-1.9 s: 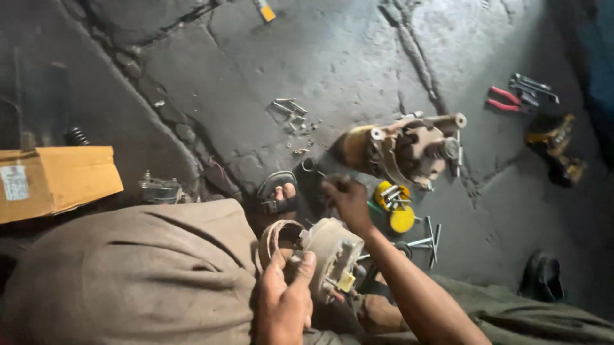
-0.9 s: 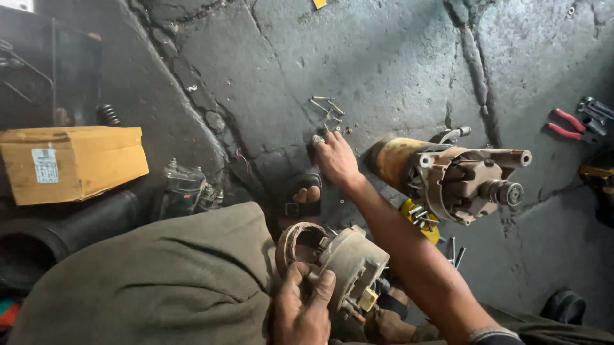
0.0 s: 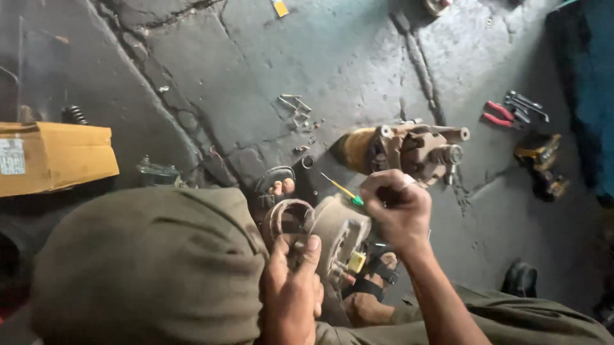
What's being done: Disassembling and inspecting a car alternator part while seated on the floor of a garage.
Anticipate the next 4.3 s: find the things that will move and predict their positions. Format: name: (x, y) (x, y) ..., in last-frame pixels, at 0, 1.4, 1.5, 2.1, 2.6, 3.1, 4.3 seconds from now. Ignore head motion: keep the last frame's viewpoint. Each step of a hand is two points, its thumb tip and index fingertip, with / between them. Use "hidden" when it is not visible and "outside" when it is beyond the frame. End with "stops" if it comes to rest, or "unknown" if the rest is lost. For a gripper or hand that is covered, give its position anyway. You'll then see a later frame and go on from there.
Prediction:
grey alternator housing with stator ring: (324, 236) (354, 252) (356, 252) (358, 259) stops
left hand: (313, 235)/(312, 240) (349, 253)/(345, 255) (351, 254)/(346, 254) (353, 258)/(348, 258) (354, 261)/(350, 261) (356, 261)/(348, 260) (352, 258)/(344, 256)
right hand: (365, 192)/(368, 185) (372, 295)/(370, 284) (372, 296)/(370, 287) (377, 304)/(375, 300) (381, 314)/(381, 309) (381, 300)/(380, 292) (370, 298)/(377, 293)

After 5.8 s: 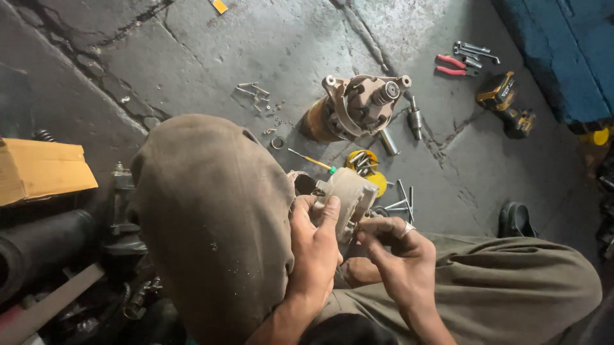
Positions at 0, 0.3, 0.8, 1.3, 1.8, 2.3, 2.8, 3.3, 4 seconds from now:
grey alternator housing with stator ring: (341, 198) (341, 199) (341, 199) (343, 197) (348, 200) (395, 210) (448, 229) (437, 228) (441, 225)
left hand: (333, 199)/(330, 205) (333, 200)/(331, 206) (334, 199)/(331, 204) (335, 199)/(332, 205) (340, 200)/(337, 206) (403, 221)/(384, 218) (461, 245)/(439, 231) (436, 242)/(412, 231) (438, 232)/(409, 231)
right hand: (363, 237)/(363, 227) (360, 238)/(366, 225) (360, 233)/(366, 222) (367, 230)/(371, 219) (377, 237)/(375, 221) (406, 263)/(439, 236) (440, 292)/(483, 238) (452, 270)/(466, 231) (461, 317)/(455, 278)

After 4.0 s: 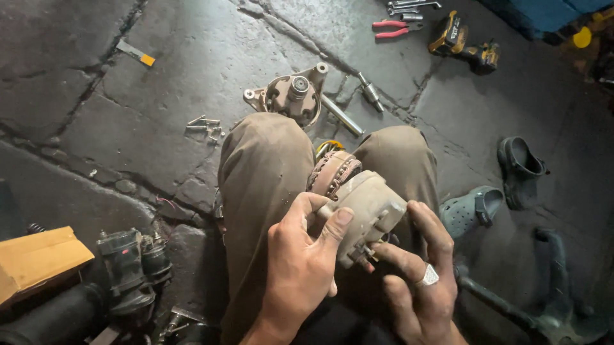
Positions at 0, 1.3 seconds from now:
right hand: (391, 282)/(385, 246) (372, 311)/(413, 257)

